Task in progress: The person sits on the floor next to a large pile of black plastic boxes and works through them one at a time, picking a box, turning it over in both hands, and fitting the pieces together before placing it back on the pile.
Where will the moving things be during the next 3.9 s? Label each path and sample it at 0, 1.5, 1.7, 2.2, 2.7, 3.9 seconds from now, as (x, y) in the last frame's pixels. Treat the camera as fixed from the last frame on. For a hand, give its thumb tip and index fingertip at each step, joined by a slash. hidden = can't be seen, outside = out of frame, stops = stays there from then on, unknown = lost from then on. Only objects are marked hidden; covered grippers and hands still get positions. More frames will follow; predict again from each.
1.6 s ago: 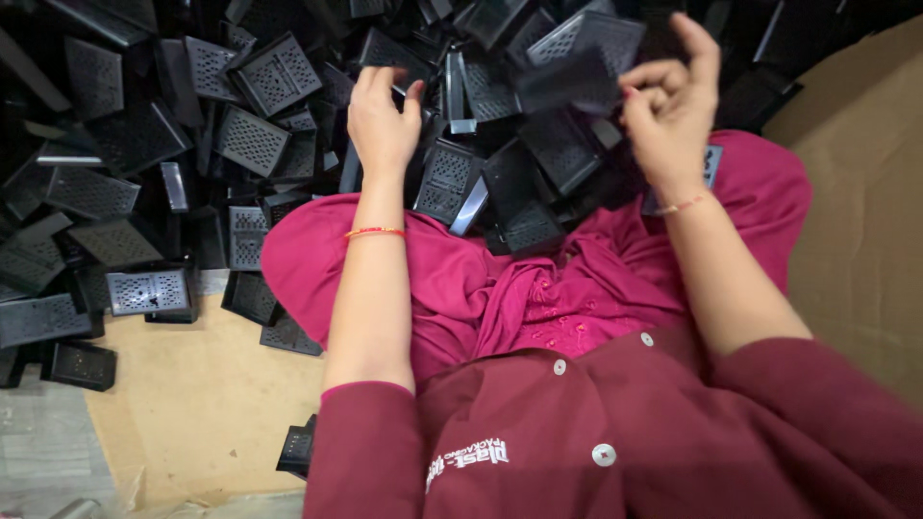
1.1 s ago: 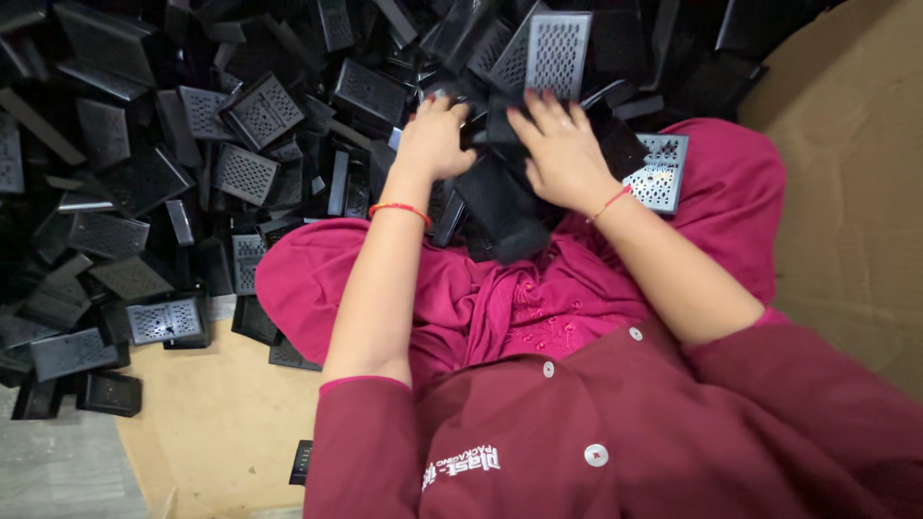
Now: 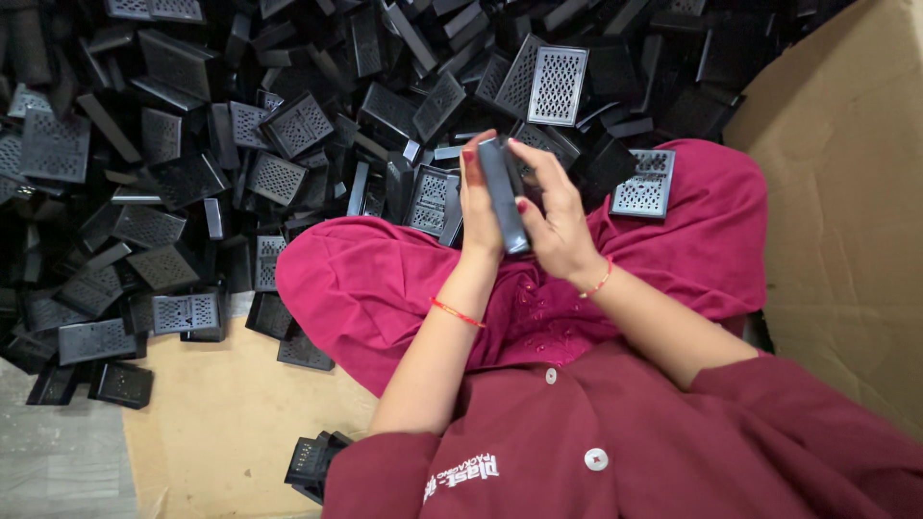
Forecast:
black plastic box half: (498, 196) (484, 160) (492, 163) (489, 183) (487, 191) (485, 210)
black perforated box lid: (512, 190) (513, 169) (510, 166) (507, 184) (502, 191) (488, 199)
left hand: (460, 156)/(491, 138) (511, 202)/(488, 116) (517, 214)/(495, 124) (511, 229)/(491, 146) (498, 217)/(483, 153) (439, 197)/(472, 167)
right hand: (517, 195)/(516, 146) (524, 210)/(511, 157) (528, 210)/(515, 160) (527, 226)/(508, 181) (514, 246)/(502, 170) (527, 226)/(529, 201)

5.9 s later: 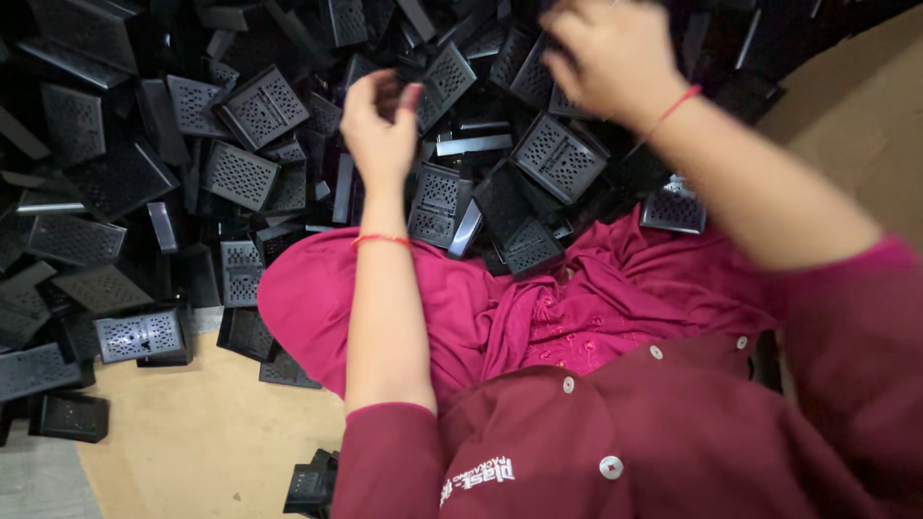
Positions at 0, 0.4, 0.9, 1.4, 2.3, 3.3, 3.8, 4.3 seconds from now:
black plastic box half: (440, 85) (447, 85) (455, 85) (451, 109) (473, 123) (451, 128) hidden hidden
black perforated box lid: (571, 84) (511, 88) (519, 47) (491, 101) (506, 118) (470, 100) hidden hidden
left hand: (417, 84)/(391, 73) (469, 112)/(426, 56) (423, 92)/(446, 50) (488, 148)/(460, 45) (504, 168)/(491, 70) (424, 109)/(449, 46) (383, 90)/(412, 48) (382, 85)/(404, 60)
right hand: (562, 79)/(547, 13) (533, 104)/(529, 39) (564, 78)/(551, 36) (509, 146)/(490, 94) (524, 168)/(510, 122) (523, 143)/(522, 112) unknown

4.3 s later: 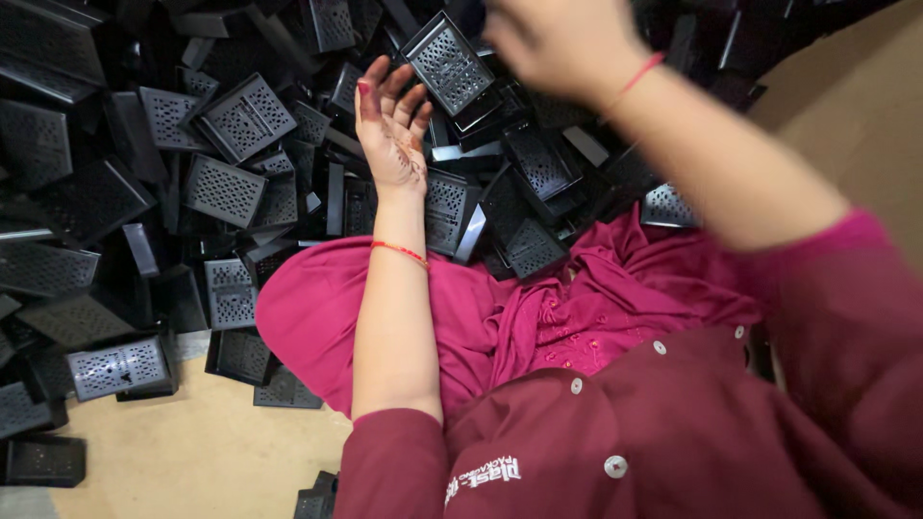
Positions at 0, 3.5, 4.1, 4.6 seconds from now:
black plastic box half: hidden (429, 86) (469, 101) (456, 118)
black perforated box lid: hidden hidden (492, 103) (471, 114)
left hand: (360, 89)/(381, 63) (404, 73)/(385, 53) (485, 134)/(469, 57) (455, 126)/(451, 57)

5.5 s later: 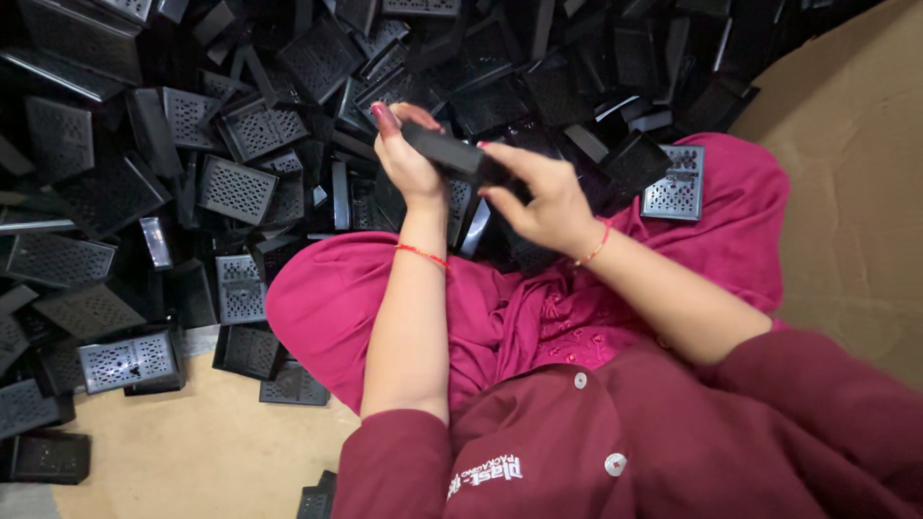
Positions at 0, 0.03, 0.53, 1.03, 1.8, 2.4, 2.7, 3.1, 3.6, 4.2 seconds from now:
black plastic box half: hidden hidden hidden hidden (447, 118) (451, 135) (423, 127) (390, 110) (402, 105) (464, 107)
black perforated box lid: hidden hidden hidden hidden hidden hidden hidden (553, 117) (530, 117) (506, 109)
left hand: (378, 107)/(429, 119) (378, 107)/(429, 123) (332, 120)/(386, 90) (324, 130)/(375, 102) (426, 95)/(402, 78) (434, 122)/(407, 99) (402, 112)/(373, 86) (356, 98)/(353, 69) (389, 103)/(350, 54) (470, 133)/(458, 53)

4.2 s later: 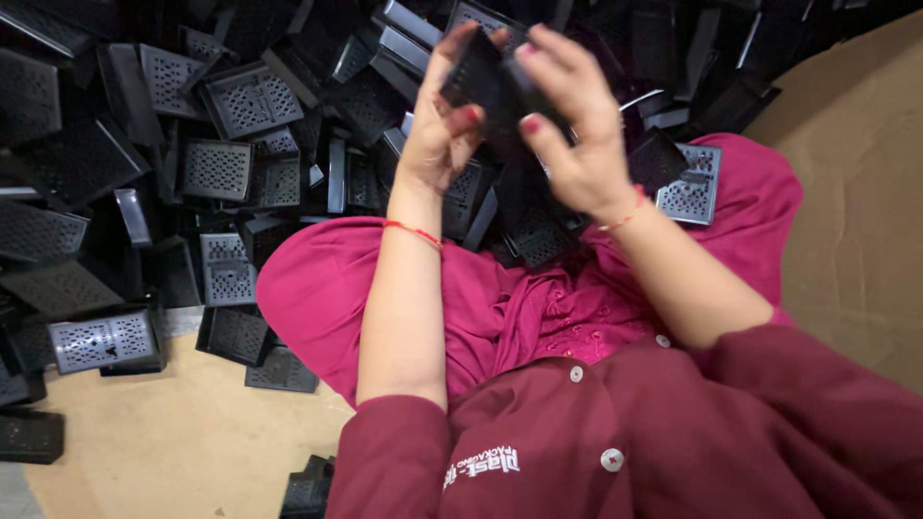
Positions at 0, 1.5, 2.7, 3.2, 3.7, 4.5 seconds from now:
black perforated box lid: (519, 89) (505, 93) (476, 78) hidden hidden hidden
black plastic box half: hidden hidden hidden (580, 101) (580, 101) (538, 61)
left hand: (479, 112)/(469, 23) (497, 138)/(488, 44) (434, 82)/(445, 26) (371, 65)/(415, 21) (355, 66)/(400, 27) (345, 54)/(338, 49)
right hand: (532, 127)/(530, 62) (517, 147)/(500, 98) (514, 131)/(510, 107) unknown

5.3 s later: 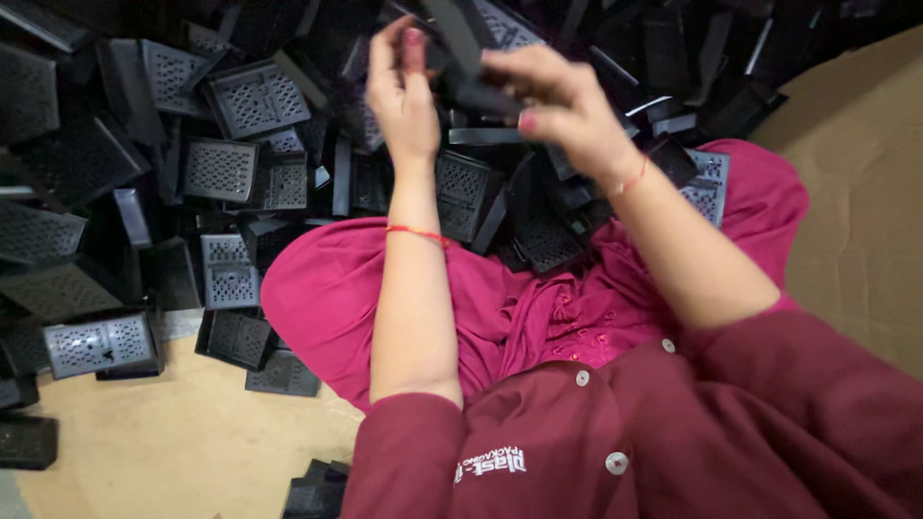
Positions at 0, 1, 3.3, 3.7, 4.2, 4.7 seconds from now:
black perforated box lid: (450, 32) (479, 90) hidden hidden hidden hidden
black plastic box half: (488, 80) (488, 80) (488, 80) (497, 50) (408, 83) (428, 75)
left hand: (413, 40)/(409, 21) (496, 124)/(479, 24) (342, 75)/(393, 65) (436, 53)/(425, 33) (342, 79)/(374, 23) (395, 59)/(396, 20)
right hand: (525, 125)/(490, 61) (514, 127)/(496, 75) (495, 70)/(493, 8) (500, 88)/(512, 60) unknown

